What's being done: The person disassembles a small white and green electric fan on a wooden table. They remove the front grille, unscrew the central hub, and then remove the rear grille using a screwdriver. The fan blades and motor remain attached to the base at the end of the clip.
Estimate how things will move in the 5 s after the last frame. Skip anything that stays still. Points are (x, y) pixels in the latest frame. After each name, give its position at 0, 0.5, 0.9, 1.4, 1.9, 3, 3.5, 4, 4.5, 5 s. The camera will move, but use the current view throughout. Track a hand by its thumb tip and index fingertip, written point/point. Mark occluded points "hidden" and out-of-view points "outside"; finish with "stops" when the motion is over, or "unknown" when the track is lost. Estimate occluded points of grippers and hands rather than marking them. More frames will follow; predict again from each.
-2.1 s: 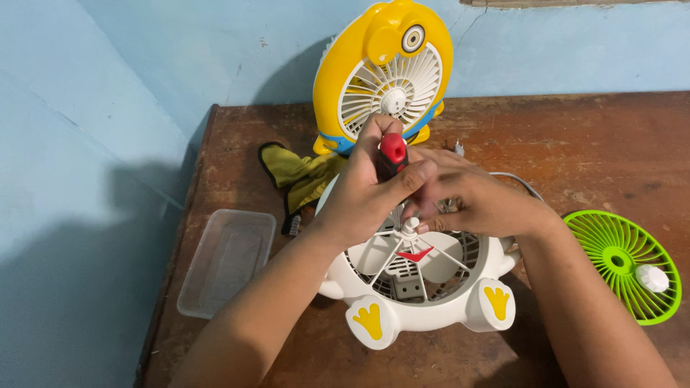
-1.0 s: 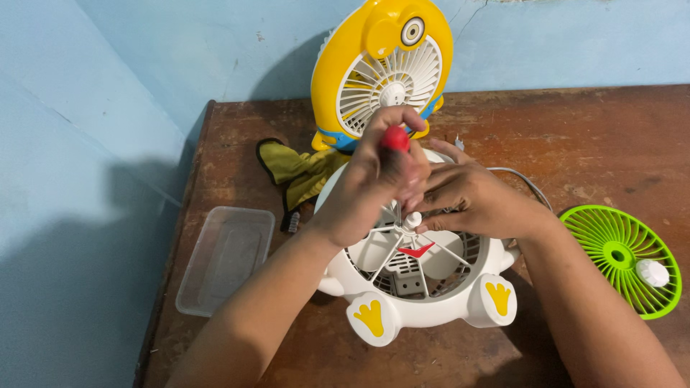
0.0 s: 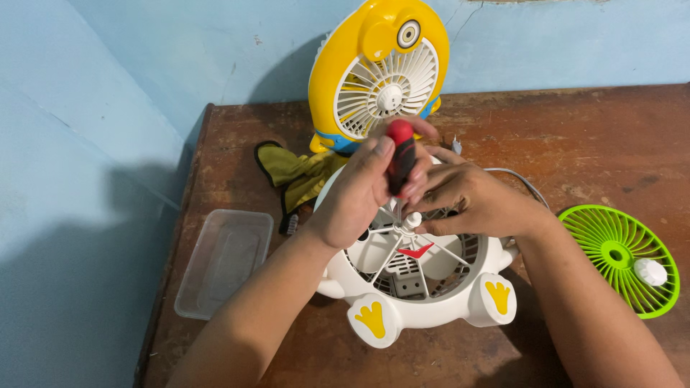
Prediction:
red and black screwdriver: (401, 160) (401, 152) (402, 147) (428, 165) (430, 162) (420, 163) (410, 165) (409, 170) (420, 170) (430, 177)
left hand: (385, 142)/(423, 133) (401, 148)/(420, 133) (420, 157)/(409, 117) (456, 187)/(444, 136) (454, 183)/(446, 137) (449, 173)/(439, 133) (442, 177)/(430, 143) (439, 187)/(429, 138) (439, 189)/(438, 137) (429, 179)/(461, 158)
right hand: (428, 236)/(412, 216) (420, 238)/(408, 218) (424, 227)/(403, 208) (424, 204)/(415, 192) (436, 213)/(415, 199) (417, 227)/(411, 204) (419, 225)/(411, 204) (419, 233)/(405, 210) (420, 231)/(408, 205) (418, 228)/(419, 216)

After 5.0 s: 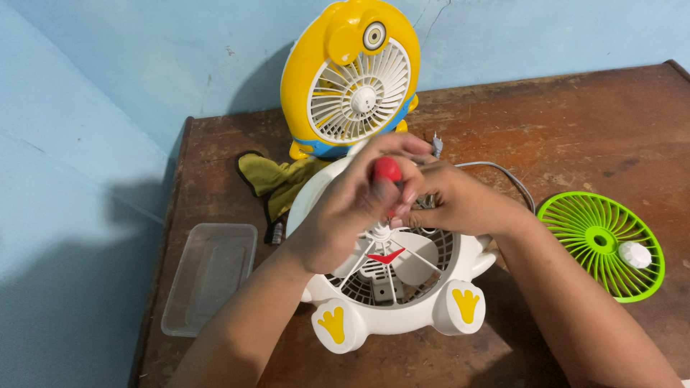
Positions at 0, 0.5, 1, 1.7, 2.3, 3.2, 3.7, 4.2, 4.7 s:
red and black screwdriver: (387, 179) (394, 186) (386, 179) (295, 172) (369, 232) (371, 236) (372, 241) (362, 225) (361, 210)
left hand: (383, 182)/(418, 156) (380, 181)/(421, 163) (376, 180)/(411, 153) (351, 156)/(334, 129) (379, 243)/(381, 222) (371, 240)/(382, 222) (374, 246)/(384, 223) (369, 237)/(382, 219) (365, 217)/(364, 201)
right hand: (395, 228)/(395, 215) (401, 225)/(405, 215) (407, 218)/(404, 204) (404, 237)/(392, 227) (400, 215)/(388, 207) (396, 227)/(389, 215) (397, 228)/(389, 217) (398, 232)/(390, 218) (394, 264)/(381, 228)

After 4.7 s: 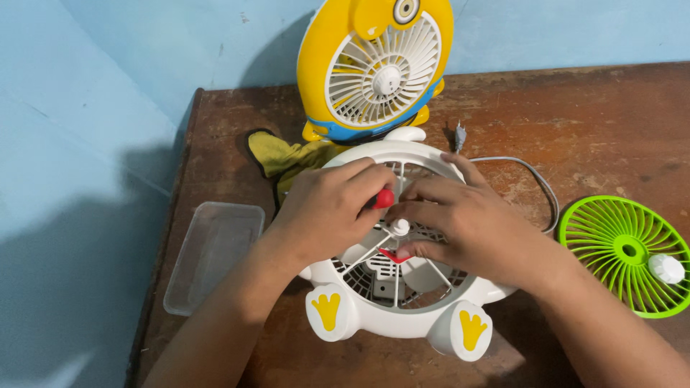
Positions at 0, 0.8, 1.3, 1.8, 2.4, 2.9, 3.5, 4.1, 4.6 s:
red and black screwdriver: (378, 199) (379, 203) (371, 193) (301, 185) (413, 190) (318, 189) (161, 263) (174, 257) (194, 261)
small white plastic hub spindle: (400, 227) (400, 220) (410, 220) (409, 225) (453, 216) (401, 216) (229, 227) (206, 237) (221, 250)
left hand: (383, 206)/(383, 190) (384, 208)/(377, 192) (387, 201)/(379, 163) (317, 179)/(304, 147) (437, 211)/(422, 197) (317, 208)/(322, 178) (193, 258)/(184, 239) (202, 253)/(179, 228) (211, 263)/(200, 246)
right hand: (409, 258)/(398, 220) (398, 243)/(398, 217) (409, 242)/(401, 210) (407, 252)/(400, 219) (447, 242)/(446, 200) (395, 245)/(386, 209) (230, 243)/(224, 224) (210, 234)/(203, 234) (231, 241)/(234, 242)

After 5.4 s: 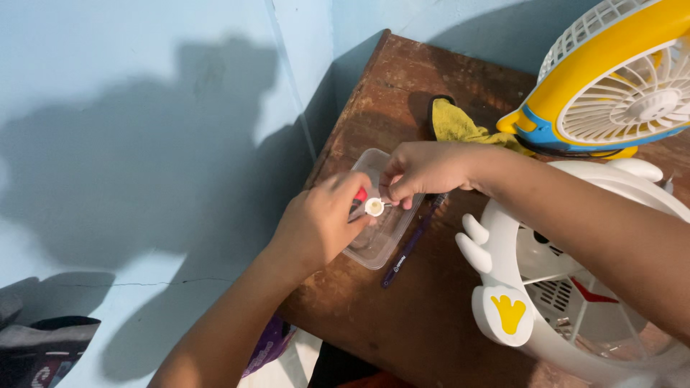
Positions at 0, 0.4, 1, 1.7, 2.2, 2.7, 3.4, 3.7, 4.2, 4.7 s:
red and black screwdriver: (359, 197) (355, 196) (354, 197) (429, 193) (608, 227) outside outside outside outside outside
small white plastic hub spindle: (374, 206) (377, 196) (379, 194) (464, 195) (657, 237) outside outside outside outside outside
small metal screw: (387, 203) (390, 192) (392, 188) hidden hidden hidden hidden hidden hidden hidden
left hand: (371, 219)/(365, 190) (360, 212)/(361, 171) (371, 211)/(363, 168) (466, 205)/(457, 175) (655, 261)/(643, 213) outside outside outside outside outside
right hand: (390, 200)/(391, 205) (391, 191)/(393, 196) (395, 190)/(395, 196) (471, 213)/(462, 190) (647, 257)/(633, 225) outside outside outside outside outside

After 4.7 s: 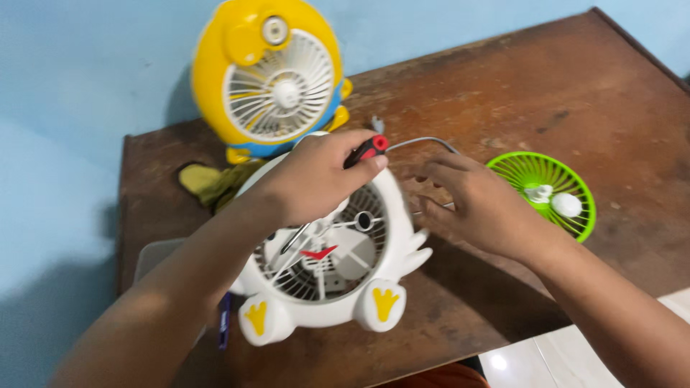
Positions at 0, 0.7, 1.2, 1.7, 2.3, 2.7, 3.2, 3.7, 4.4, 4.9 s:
red and black screwdriver: (361, 153) (198, 222) (204, 218) (205, 228) (224, 275) (245, 277) (253, 268) (244, 273) (308, 306) (316, 302)
white duck-shaped fan: (320, 237) (317, 236) (315, 231) (309, 198) (320, 232) (327, 239) (322, 237) (296, 256) (286, 228) (297, 229)
left hand: (375, 167)/(366, 167) (224, 228)/(220, 220) (231, 222)/(237, 230) (242, 239)/(216, 196) (237, 272)/(230, 243) (252, 280)/(250, 247) (254, 276)/(248, 240) (267, 291)/(265, 254) (337, 332)/(317, 285) (347, 326)/(325, 277)
right hand: (419, 210)/(417, 179) (385, 184)/(384, 175) (392, 186)/(384, 170) (401, 214)/(404, 165) (413, 251)/(414, 234) (416, 257)/(405, 236) (412, 254)/(398, 240) (402, 240)/(386, 226) (352, 262)/(339, 255) (337, 280)/(311, 254)

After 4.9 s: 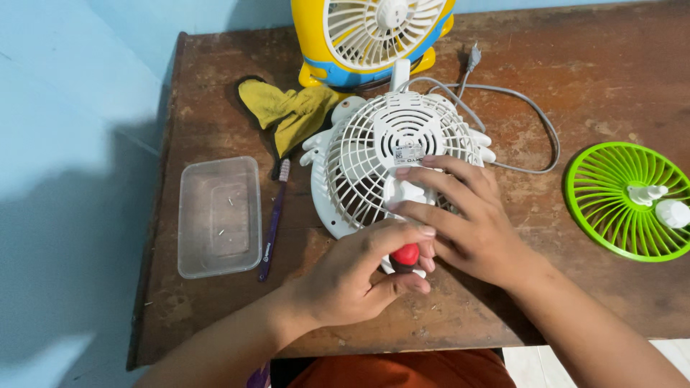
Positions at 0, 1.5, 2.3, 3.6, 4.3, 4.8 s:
red and black screwdriver: (404, 259) (402, 269) (425, 272) (417, 246) (414, 252) hidden
left hand: (428, 291)/(428, 235) (417, 291)/(427, 257) (425, 293)/(407, 266) (426, 269)/(421, 231) (438, 269)/(421, 229) (421, 275)/(411, 234)
right hand: (413, 241)/(396, 207) (444, 263)/(436, 240) (435, 249)/(418, 223) (418, 279)/(416, 247) (422, 260)/(412, 227) (418, 258)/(417, 251)

